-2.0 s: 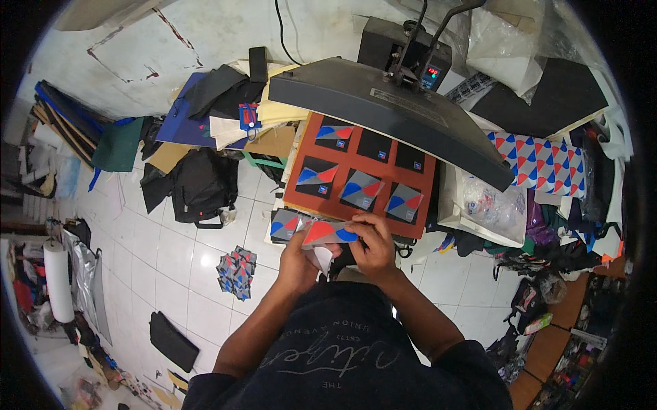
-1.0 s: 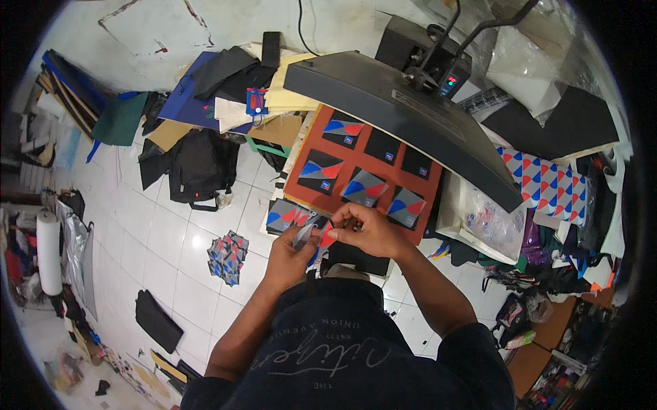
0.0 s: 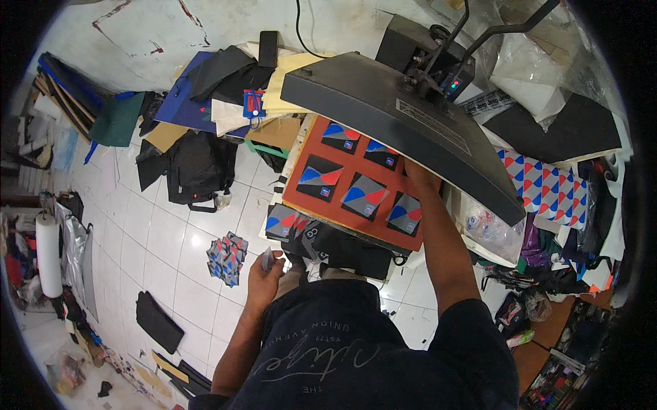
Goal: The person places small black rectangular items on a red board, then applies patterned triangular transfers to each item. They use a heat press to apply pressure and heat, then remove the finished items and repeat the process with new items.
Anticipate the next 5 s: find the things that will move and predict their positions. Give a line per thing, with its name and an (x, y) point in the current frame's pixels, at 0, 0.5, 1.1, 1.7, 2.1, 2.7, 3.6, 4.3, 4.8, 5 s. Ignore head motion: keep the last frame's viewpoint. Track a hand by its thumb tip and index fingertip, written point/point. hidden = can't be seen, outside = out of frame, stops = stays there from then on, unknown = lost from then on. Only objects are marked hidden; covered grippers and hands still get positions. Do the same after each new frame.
red, blue and grey patterned transfer: (268, 259) (271, 259) (271, 263) (272, 264) (272, 263) (272, 262) (284, 249) (323, 233) (318, 240) (322, 243)
left hand: (282, 260)/(281, 255) (285, 260)/(282, 254) (284, 264)/(281, 258) (284, 263)/(282, 258) (284, 263)/(282, 259) (284, 264)/(281, 258) (286, 249)/(289, 245) (308, 243)/(313, 236) (312, 245)/(312, 237) (317, 248)/(316, 243)
right hand: (404, 149)/(410, 142) (376, 164)/(386, 145) (376, 163)/(387, 148) (375, 165)/(385, 150) (374, 165)/(385, 149) (373, 162)/(386, 147) (330, 253)/(337, 238) (346, 246)/(349, 237) (351, 242)/(351, 229) (344, 242)/(344, 237)

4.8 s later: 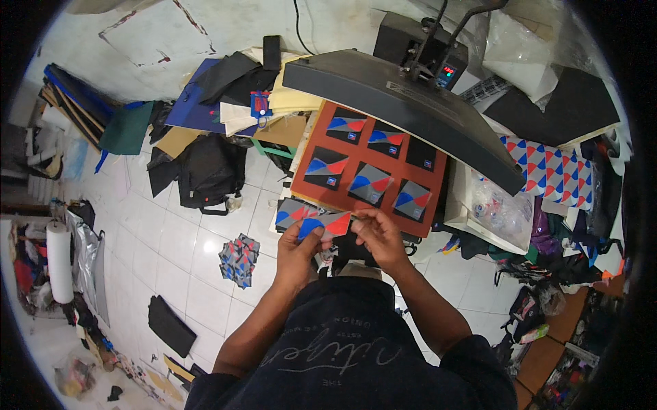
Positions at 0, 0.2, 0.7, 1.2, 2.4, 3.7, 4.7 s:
red, blue and grey patterned transfer: (324, 225) (331, 229) (423, 156) (420, 154) (416, 153) (421, 155) (424, 156)
left hand: (319, 230)/(319, 223) (323, 233)/(323, 229) (283, 258)/(281, 254) (263, 284)/(260, 281) (261, 288)/(259, 286) (261, 287)/(260, 285) (261, 282)/(259, 281)
right hand: (357, 226)/(357, 214) (350, 227)/(350, 223) (439, 155)/(438, 155) (437, 149)/(441, 146) (411, 167)/(419, 149) (429, 162)/(439, 153) (430, 180)/(433, 170)

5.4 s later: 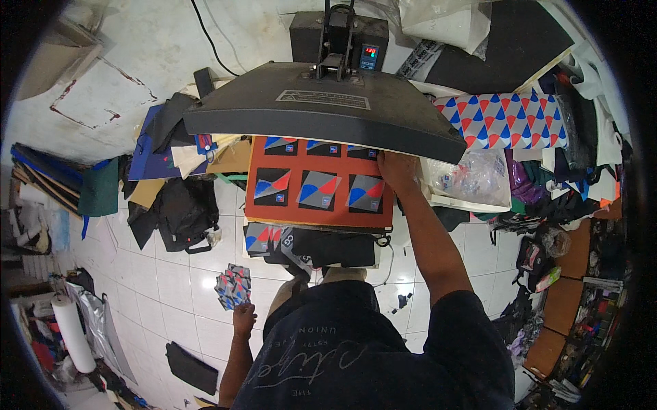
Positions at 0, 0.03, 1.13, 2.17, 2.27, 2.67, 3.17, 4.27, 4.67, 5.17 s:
heat press lid with lever handle: (324, 105) (324, 105) (324, 105) (324, 105) (324, 105) (324, 105) (336, 99) (312, 158) (326, 154) (314, 144)
left hand: (254, 306)/(252, 306) (253, 306)/(252, 305) (252, 306)/(252, 305) (253, 306)/(253, 306) (254, 305)/(253, 305) (258, 303)/(256, 303) (270, 305)/(269, 304) (377, 189)/(355, 166) (357, 186)/(346, 171) (276, 280)/(267, 274)
right hand: (381, 154)/(385, 142) (380, 153)/(384, 142) (378, 153)/(381, 142) (389, 158)/(394, 145) (390, 160)/(395, 148) (377, 195)/(371, 177) unknown

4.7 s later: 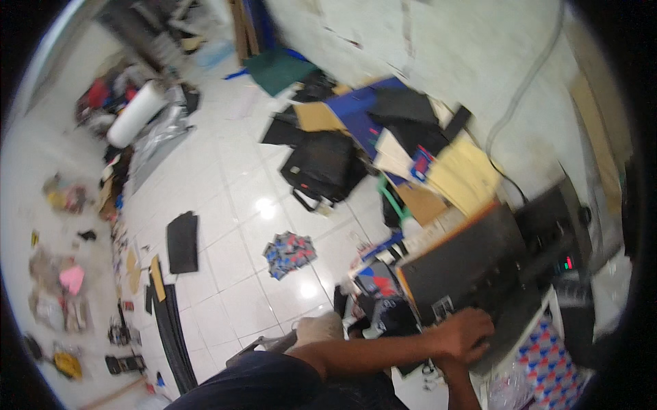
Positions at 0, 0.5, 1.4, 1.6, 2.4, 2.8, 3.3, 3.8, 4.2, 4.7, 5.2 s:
heat press lid with lever handle: (474, 282) (475, 256) hidden hidden (475, 265) (466, 275) (463, 281) (469, 277) (468, 282) stops
left hand: (482, 345)/(489, 331) (350, 319)/(348, 309) (321, 409)/(327, 408) outside (312, 369)/(311, 368) (308, 363)/(304, 361) (317, 339)/(304, 330) (380, 258)/(386, 265) (385, 250)/(397, 254) (395, 251)/(410, 250) (394, 250)/(405, 250)
right hand: (432, 327)/(445, 321) (434, 314)/(450, 308) (438, 296)/(453, 290) (443, 290)/(455, 281) (423, 319)/(442, 309) (421, 327)/(437, 317) (422, 328)/(436, 318) (418, 324)/(435, 314) (418, 326)/(434, 317) (420, 327)/(436, 320) (421, 326)/(438, 322)

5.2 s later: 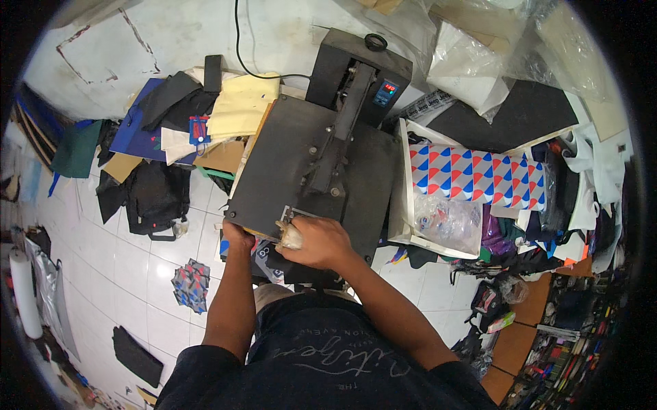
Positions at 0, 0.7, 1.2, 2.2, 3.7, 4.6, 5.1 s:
heat press lid with lever handle: (313, 176) (306, 175) (299, 174) (289, 185) (340, 136) stops
black rectangular card holder: hidden hidden hidden hidden (216, 229) (265, 200) (265, 200)
grey rectangular card holder: hidden hidden hidden hidden (253, 247) (307, 208) (307, 211)
left hand: (232, 209)/(242, 200) (232, 211)/(242, 205) (234, 213)/(245, 209) (238, 214)/(249, 208) (199, 308)/(201, 309) (260, 210)/(240, 200) (258, 215)/(241, 205)
right hand: (282, 249)/(299, 232) (284, 251)/(299, 230) (290, 253)/(302, 229) (320, 252)/(323, 238) (335, 214)/(352, 196) (316, 209)/(329, 193) (317, 210)/(328, 197)

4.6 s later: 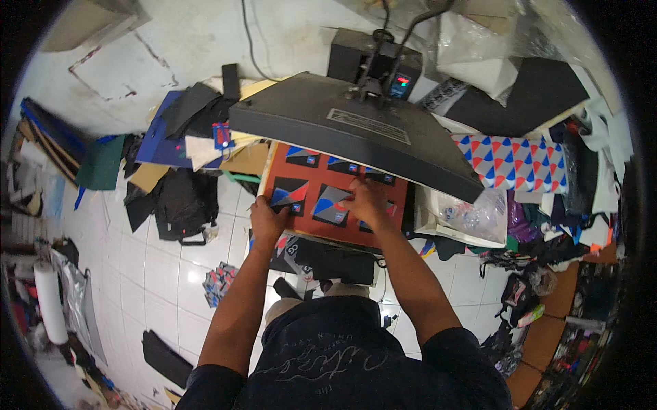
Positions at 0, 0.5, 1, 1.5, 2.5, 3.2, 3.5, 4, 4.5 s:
red, blue and grey patterned transfer: (340, 161) (340, 161) (340, 161) (340, 161) (340, 161) (340, 161) (347, 155) (299, 223) (299, 223)
black rectangular card holder: (289, 196) (289, 196) (289, 199) (291, 225) (271, 248) (275, 250) (283, 250) (285, 255) (287, 258)
grey rectangular card holder: (333, 204) (332, 207) (366, 209) (379, 215) (297, 213) (296, 209) stops
grey rectangular card holder: (387, 212) (387, 212) (387, 212) (372, 225) (277, 211) stops
black rectangular card holder: (303, 156) (303, 156) (303, 156) (303, 156) (303, 156) (295, 225) (299, 234) (300, 240) (305, 240)
black rectangular card holder: (344, 165) (344, 165) (344, 165) (344, 165) (344, 165) (344, 165) (347, 155) (299, 228) (301, 227)
black rectangular card holder: (381, 176) (381, 176) (381, 176) (381, 176) (381, 176) (381, 176) (381, 176) (381, 176) (380, 163)
left hand: (288, 210)/(267, 201) (286, 214)/(268, 206) (278, 210)/(268, 207) (262, 221)/(263, 221) (270, 232)/(288, 226) (269, 232)/(290, 226) (273, 229)/(293, 225) (278, 230)/(293, 225) (296, 232)/(300, 229)
right hand: (341, 205)/(353, 189) (343, 206)/(353, 193) (376, 207)/(383, 192) (387, 219)/(396, 199) (311, 182)/(314, 170) (318, 202)/(314, 195) (350, 171)/(347, 165) (338, 210)/(335, 203) (381, 177)/(381, 171)

